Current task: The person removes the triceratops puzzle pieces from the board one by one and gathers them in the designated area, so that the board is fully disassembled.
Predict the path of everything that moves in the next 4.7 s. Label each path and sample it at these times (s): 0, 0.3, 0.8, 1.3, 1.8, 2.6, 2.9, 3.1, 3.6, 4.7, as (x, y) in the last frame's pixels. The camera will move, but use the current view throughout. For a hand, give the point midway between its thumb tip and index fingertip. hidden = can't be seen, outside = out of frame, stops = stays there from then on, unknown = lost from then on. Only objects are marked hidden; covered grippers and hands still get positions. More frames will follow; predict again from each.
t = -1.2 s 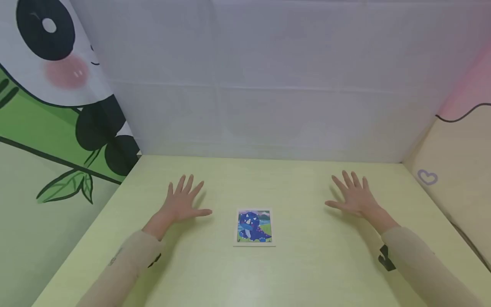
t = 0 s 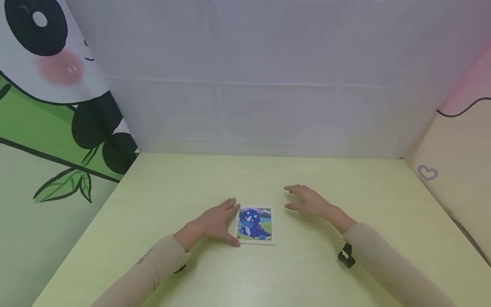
right hand: (278, 196) (260, 200) (243, 208) (242, 211) (242, 213) (238, 217) (239, 216) (239, 216) (241, 213) (245, 212)

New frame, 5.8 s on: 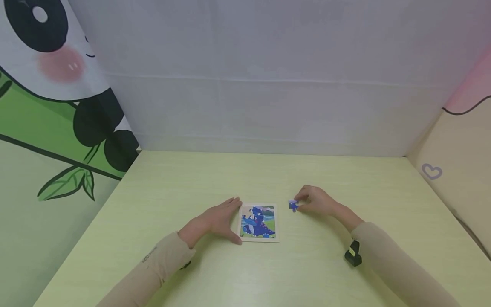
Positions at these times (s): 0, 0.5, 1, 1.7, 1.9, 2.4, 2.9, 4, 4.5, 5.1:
right hand: (288, 204) (289, 205) (288, 203) (257, 207) stops

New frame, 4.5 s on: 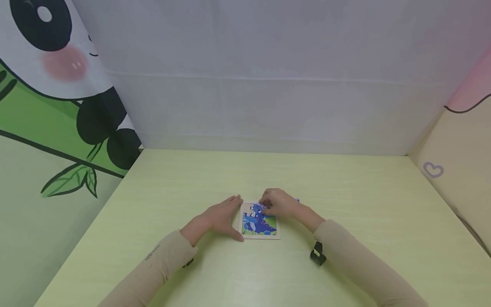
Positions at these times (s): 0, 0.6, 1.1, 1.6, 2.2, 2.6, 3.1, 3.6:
blue dinosaur-frill edge puzzle piece: (259, 208) (260, 207) (280, 201) (309, 201) stops
right hand: (253, 208) (255, 207) (275, 202) (305, 201) (308, 204) (307, 204) (307, 204) (295, 200)

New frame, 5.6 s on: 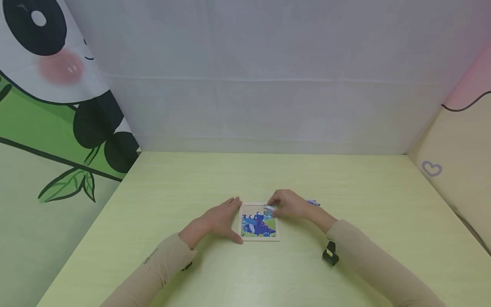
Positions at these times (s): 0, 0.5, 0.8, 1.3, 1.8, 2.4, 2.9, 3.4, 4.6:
mountain scenery corner puzzle piece: (269, 211) (270, 210) (273, 208) (295, 202) (322, 203) (329, 205) stops
right hand: (263, 210) (263, 209) (267, 207) (292, 201) (316, 201) (323, 203) (323, 204) (323, 203) (245, 215)

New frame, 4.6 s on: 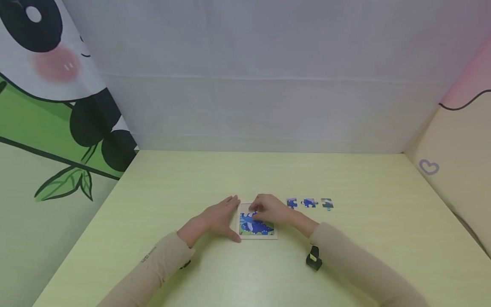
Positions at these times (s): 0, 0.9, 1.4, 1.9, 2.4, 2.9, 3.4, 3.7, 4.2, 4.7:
light blue edge puzzle piece: (245, 218) (246, 218) (246, 219) (246, 218) (246, 219) (247, 217) (262, 212) (277, 214) (295, 217) (295, 217)
right hand: (243, 214) (241, 217) (242, 215) (242, 215) (242, 214) (243, 214) (259, 209) (273, 211) (289, 212) (289, 213)

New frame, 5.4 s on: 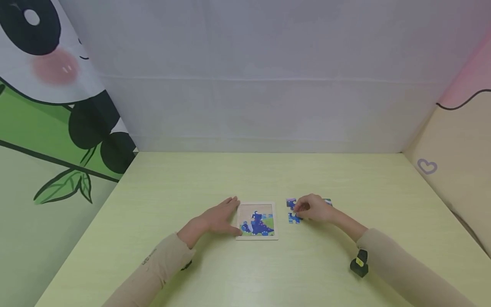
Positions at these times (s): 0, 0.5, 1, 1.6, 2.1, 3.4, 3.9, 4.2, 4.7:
dark blue dinosaur-body puzzle piece: (257, 219) (257, 219) (256, 220) (257, 219) (256, 218) (293, 216) (312, 218) stops
right hand: (289, 213) (267, 212) (249, 218) (249, 218) (249, 216) (286, 213) (305, 215) stops

